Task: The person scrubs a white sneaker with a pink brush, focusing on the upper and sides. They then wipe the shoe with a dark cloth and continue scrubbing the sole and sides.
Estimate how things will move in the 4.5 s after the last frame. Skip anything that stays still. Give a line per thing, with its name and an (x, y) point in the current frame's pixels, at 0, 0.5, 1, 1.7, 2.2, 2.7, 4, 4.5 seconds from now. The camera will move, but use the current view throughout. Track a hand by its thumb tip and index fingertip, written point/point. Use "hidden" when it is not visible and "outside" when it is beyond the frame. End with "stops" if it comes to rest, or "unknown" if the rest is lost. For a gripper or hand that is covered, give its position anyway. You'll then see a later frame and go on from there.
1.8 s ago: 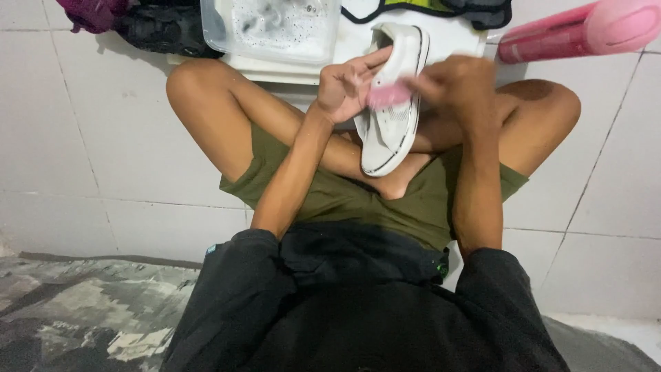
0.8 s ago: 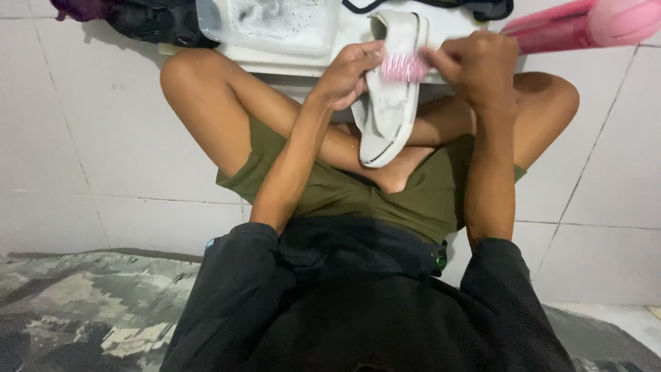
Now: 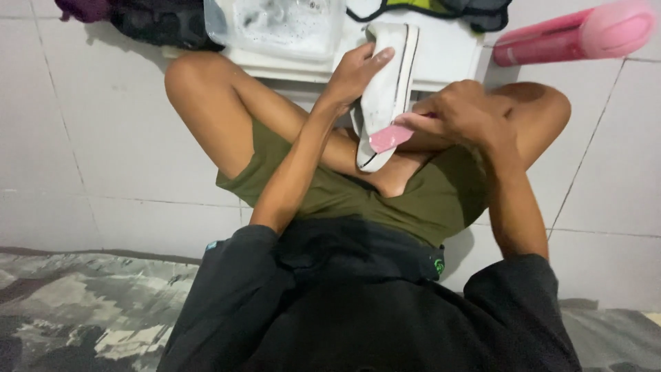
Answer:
white sneaker: (387, 95) (397, 96) (398, 96) (400, 95) (393, 86) (402, 89) (402, 94) (408, 80)
pink scrub brush: (407, 128) (415, 98) (414, 120) (426, 95) (392, 135) (433, 81) hidden outside
left hand: (392, 50)/(395, 58) (401, 79)/(405, 76) (406, 72)/(406, 81) (407, 76)/(409, 78) (404, 73)/(404, 76) (404, 70)/(405, 74) (401, 52)/(414, 54) (412, 68)/(413, 55)
right hand: (400, 120)/(442, 123) (415, 84)/(444, 88) (402, 108)/(449, 106) (422, 62)/(456, 60) (378, 113)/(404, 113) (435, 50)/(460, 63) unknown

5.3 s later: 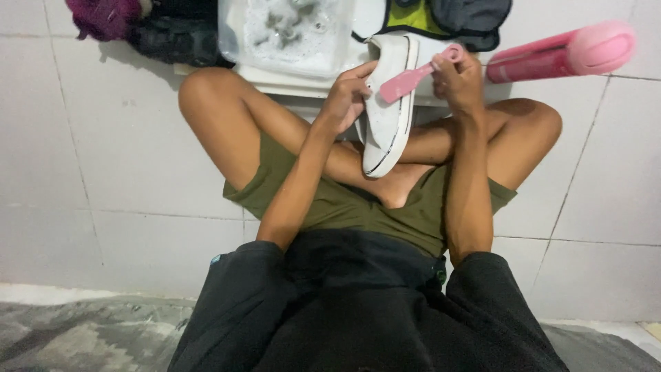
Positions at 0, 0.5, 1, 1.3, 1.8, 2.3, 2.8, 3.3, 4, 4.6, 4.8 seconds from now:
pink scrub brush: (419, 74) (415, 61) (420, 63) (403, 68) (439, 45) (393, 91) (432, 63) (402, 112) (397, 106) (436, 57) (394, 91)
right hand: (434, 56)/(443, 69) (436, 47)/(425, 73) (441, 36)/(442, 58) (420, 45)/(426, 71) (465, 18)/(446, 45) (402, 62)/(413, 91) (455, 35)/(449, 65) (414, 77)/(425, 105) (417, 74)/(413, 105) (465, 21)/(452, 58) (408, 62)/(405, 89)

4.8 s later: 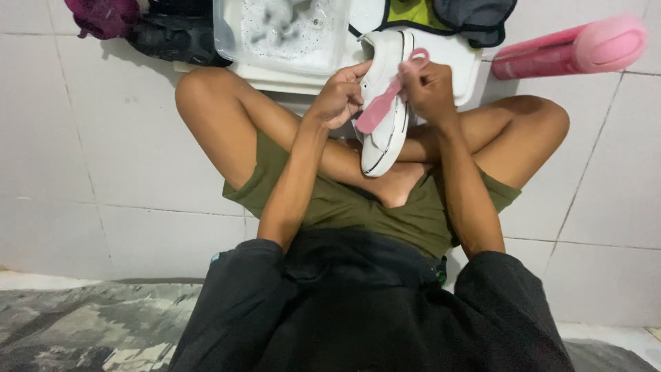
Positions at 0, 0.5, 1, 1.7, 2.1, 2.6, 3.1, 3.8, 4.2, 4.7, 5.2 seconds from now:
white sneaker: (386, 102) (390, 104) (390, 105) (390, 105) (385, 97) (388, 93) stops
pink scrub brush: (390, 94) (447, 44) (397, 78) (405, 66) (397, 57) (411, 52) (448, 32) (432, 29) (451, 30) (431, 39) (418, 70)
left hand: (365, 97)/(382, 61) (369, 102)/(390, 64) (365, 99)/(383, 62) (367, 99)/(386, 65) (362, 95)/(383, 62) (388, 79)/(384, 59) (395, 79)/(395, 72) (391, 76)/(393, 68) (386, 64)/(391, 61) (387, 66)/(391, 61) (375, 95)/(375, 56)
right hand: (404, 64)/(402, 92) (480, 17)/(478, 48) (418, 44)/(410, 72) (425, 33)/(419, 62) (419, 40)/(417, 60) (432, 43)/(435, 62) (474, 19)/(478, 44) (464, 26)/(457, 36) (456, 39)/(452, 55) (447, 37)/(450, 67) (442, 56)/(438, 72)

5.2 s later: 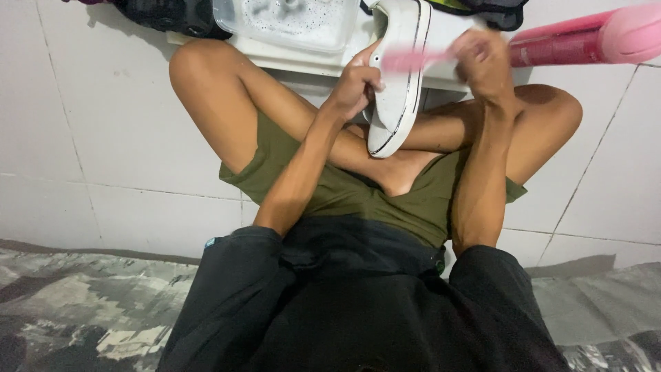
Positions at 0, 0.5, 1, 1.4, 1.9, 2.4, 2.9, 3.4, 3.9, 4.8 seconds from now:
white sneaker: (399, 79) (399, 79) (396, 78) (396, 80) (391, 77) (389, 78) (386, 71) (390, 72) (391, 70) (397, 68)
pink scrub brush: (430, 57) (452, 21) (439, 58) (422, 78) (406, 86) (424, 61) (404, 103) (422, 54) (397, 80) (429, 34)
left hand: (383, 82)/(384, 39) (376, 87)/(396, 41) (373, 59)/(393, 39) (376, 49)/(395, 46) (369, 44)/(387, 56) (372, 46)/(380, 57) (367, 42)/(378, 49) (373, 43)/(384, 49) (350, 25)/(390, 64) (364, 23)/(403, 45)
right hand: (457, 42)/(451, 59) (467, 18)/(462, 38) (462, 33)/(455, 53) (420, 77)/(429, 69) (404, 85)/(429, 91) (433, 44)/(442, 59) (403, 95)/(417, 100) (435, 25)/(443, 49) (400, 49)/(406, 67) (463, 2)/(462, 41)

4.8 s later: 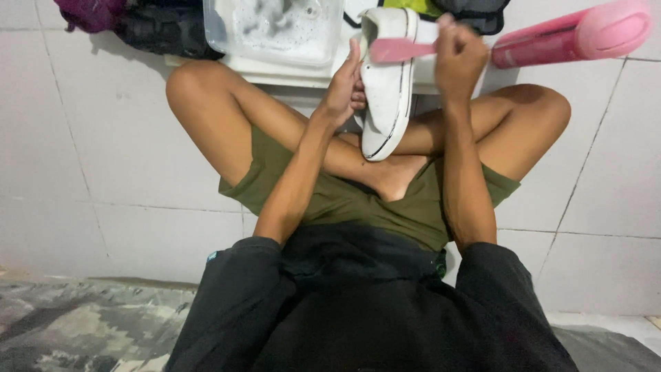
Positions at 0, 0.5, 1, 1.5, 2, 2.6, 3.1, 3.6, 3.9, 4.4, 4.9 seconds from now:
white sneaker: (388, 84) (387, 85) (388, 83) (391, 84) (390, 83) (384, 82) (385, 77) (374, 77) (385, 79) (379, 82) (375, 81)
pink scrub brush: (418, 50) (398, 84) (421, 29) (423, 45) (412, 104) (395, 27) (389, 118) (385, 23) (390, 109) (394, 44) (392, 22)
left hand: (354, 44)/(394, 61) (351, 45)/(397, 64) (344, 43)/(371, 82) (397, 87)/(394, 67) (387, 60)/(371, 49) (368, 51)/(380, 44) (371, 55)/(375, 77) (363, 49)/(368, 77) (370, 56)/(390, 70) (362, 53)/(381, 72) (364, 51)/(364, 77)
right hand: (448, 19)/(451, 55) (405, 55)/(412, 74) (456, 9)/(456, 32) (446, 23)/(440, 43) (408, 131)/(414, 102) (392, 52)/(402, 13) (387, 147)/(392, 109) (386, 49)/(389, 10) (389, 132)/(395, 99) (392, 73)/(401, 34) (391, 45)/(397, 9)

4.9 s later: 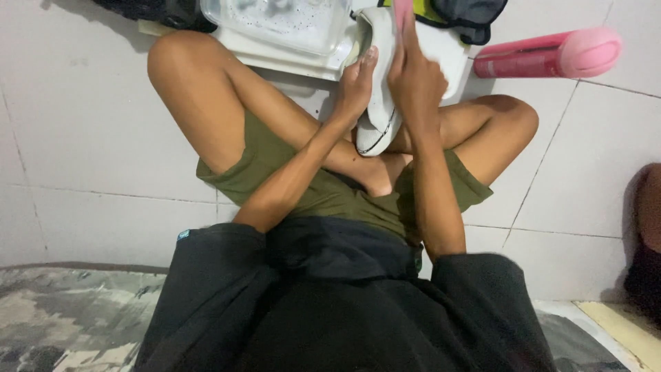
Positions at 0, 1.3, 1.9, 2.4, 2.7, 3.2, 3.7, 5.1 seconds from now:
white sneaker: (381, 82) (381, 74) (379, 75) (369, 76) (375, 74) (367, 75) (396, 63) (410, 75)
pink scrub brush: (404, 23) (381, 114) (380, 118) (386, 11) (379, 132) outside (452, 106) (491, 63)
left hand: (374, 49)/(368, 76) (366, 49)/(358, 79) (359, 45)/(351, 74) (356, 42)/(349, 73) (352, 43)/(361, 41) (354, 43)/(354, 39) (393, 41)/(389, 33) (386, 64)/(395, 60)
right hand: (400, 46)/(411, 10) (381, 143)/(386, 101) (378, 154)/(382, 115) (386, 32)/outside (375, 167)/(381, 129) (383, 31)/outside (451, 133)/(461, 90) (478, 61)/(497, 87)

